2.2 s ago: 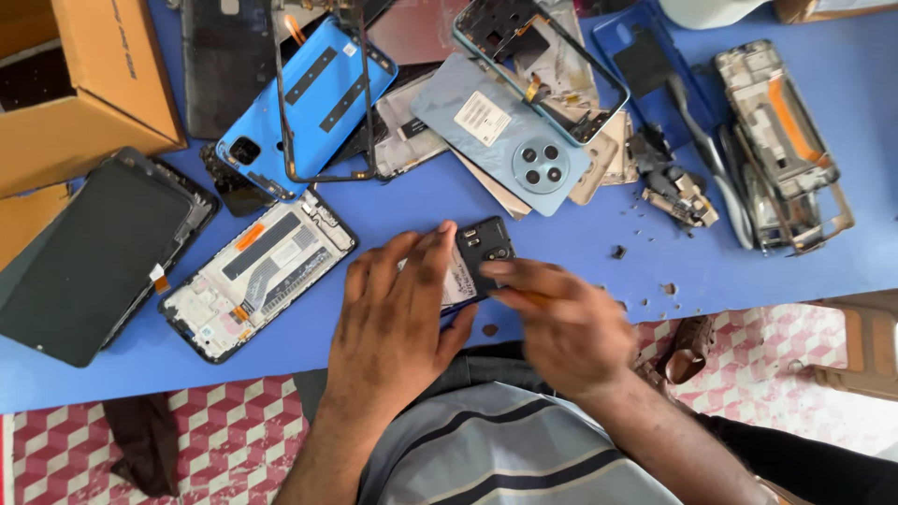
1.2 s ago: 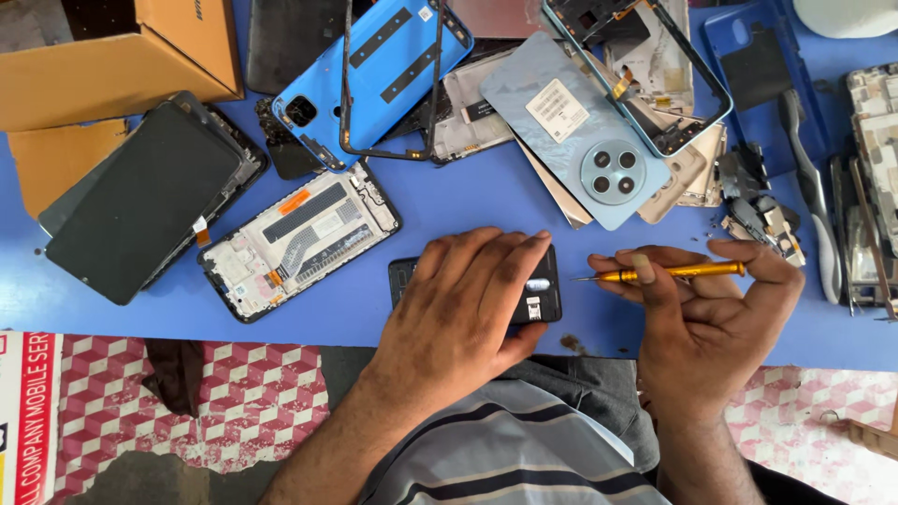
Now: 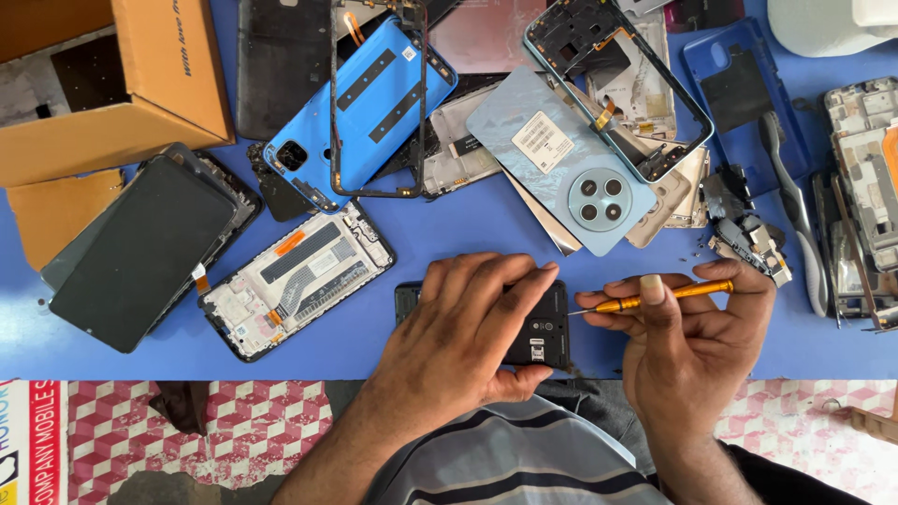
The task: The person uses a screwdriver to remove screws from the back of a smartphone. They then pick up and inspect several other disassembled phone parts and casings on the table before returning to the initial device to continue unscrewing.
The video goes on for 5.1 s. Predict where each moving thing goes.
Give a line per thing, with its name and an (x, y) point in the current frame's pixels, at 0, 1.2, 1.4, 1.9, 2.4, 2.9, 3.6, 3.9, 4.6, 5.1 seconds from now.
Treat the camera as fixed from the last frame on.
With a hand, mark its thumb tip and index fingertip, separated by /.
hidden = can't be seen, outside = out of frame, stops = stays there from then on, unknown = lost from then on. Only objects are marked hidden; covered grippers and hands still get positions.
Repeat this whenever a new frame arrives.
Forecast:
dark partly disassembled smartphone: (483, 324) (484, 324) (484, 325) (481, 319) (484, 320) (487, 363) (488, 382) (488, 396) (510, 372) (513, 371)
orange precision screwdriver: (654, 297) (650, 307) (647, 310) (642, 303) (686, 308) (589, 389) (559, 369) (640, 345) (726, 457) (723, 480)
left hand: (542, 385)/(544, 266) (546, 378)/(547, 281) (546, 381)/(546, 284) (539, 376)/(553, 289) (544, 388)/(559, 295) (533, 439)/(509, 313) (518, 470)/(487, 350) (529, 458)/(505, 352) (561, 447)/(536, 356) (564, 451)/(541, 353)
right hand: (654, 281)/(696, 278) (641, 289)/(689, 287) (637, 290)/(684, 287) (629, 283)/(677, 278) (700, 288)/(734, 264) (577, 410)/(601, 264) (499, 407)/(527, 303) (598, 369)/(596, 302) (751, 483)/(697, 434) outside/(695, 456)

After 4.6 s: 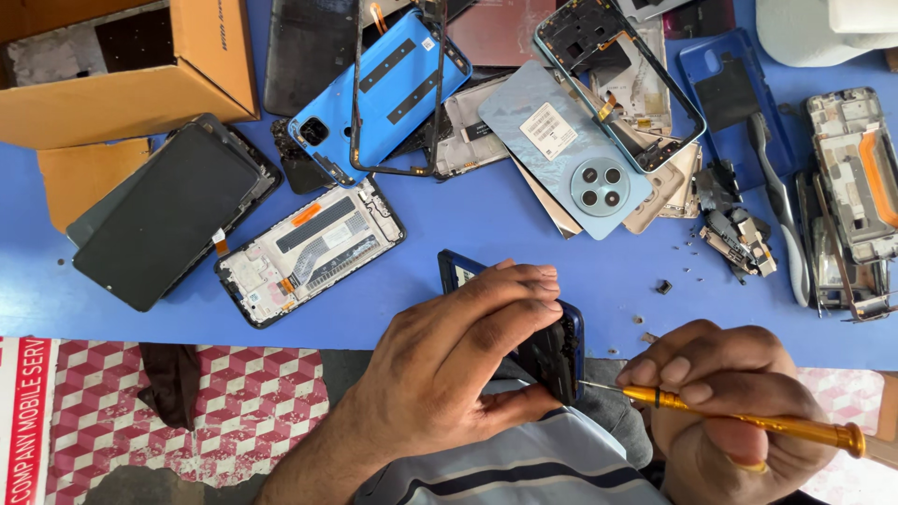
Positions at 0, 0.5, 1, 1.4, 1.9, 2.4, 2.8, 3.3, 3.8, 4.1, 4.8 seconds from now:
dark partly disassembled smartphone: (522, 327) (525, 327) (527, 313) (538, 300) (548, 300) (546, 306) (540, 305) (541, 304) stops
orange precision screwdriver: (723, 411) (721, 431) (707, 391) (717, 389) (735, 386) (744, 418) (725, 450) (753, 449) (728, 457) (722, 460) (711, 457)
left hand: (568, 402)/(550, 305) (571, 406)/(553, 303) (575, 377)/(562, 278) (591, 352)/(576, 257) (603, 363)/(584, 254) (598, 375)/(583, 278) (597, 367)/(580, 286) (600, 372)/(575, 284) (601, 377)/(577, 304) (597, 380)/(572, 304) (600, 378)/(583, 305)
right hand: (747, 431)/(696, 394) (736, 450)/(693, 413) (735, 404)/(689, 389) (752, 404)/(697, 387) (780, 411)/(726, 385) (778, 439)/(746, 397) (744, 462)/(726, 416) (768, 460)/(743, 416) (751, 472)/(717, 422) (750, 482)/(711, 432) (750, 489)/(729, 441)

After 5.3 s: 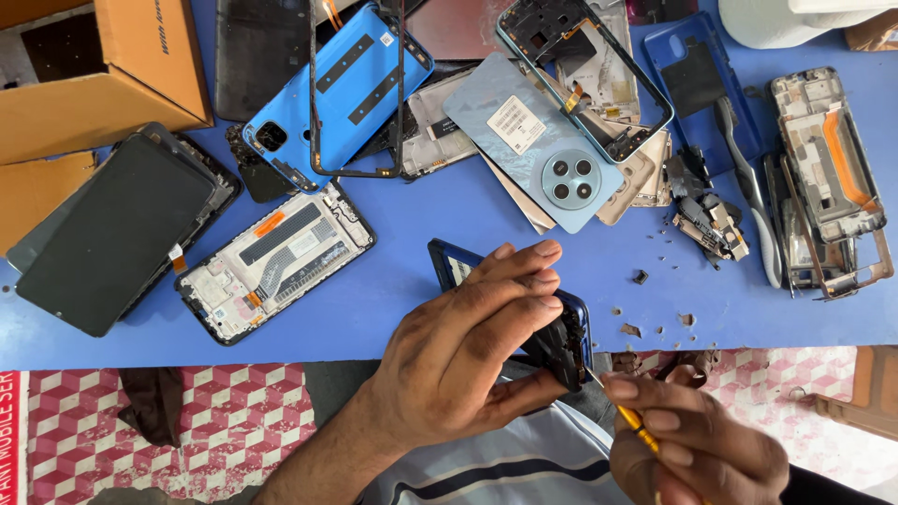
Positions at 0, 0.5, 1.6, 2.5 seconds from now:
orange precision screwdriver: (657, 449) (641, 447) (615, 441) (638, 427)
left hand: (580, 381)/(553, 304) (581, 373)/(552, 294) (578, 376)/(540, 285) (577, 369)/(539, 279)
right hand: (675, 457)/(675, 430) (660, 461)/(669, 447) (575, 426)/(603, 442) (608, 401)/(615, 406)

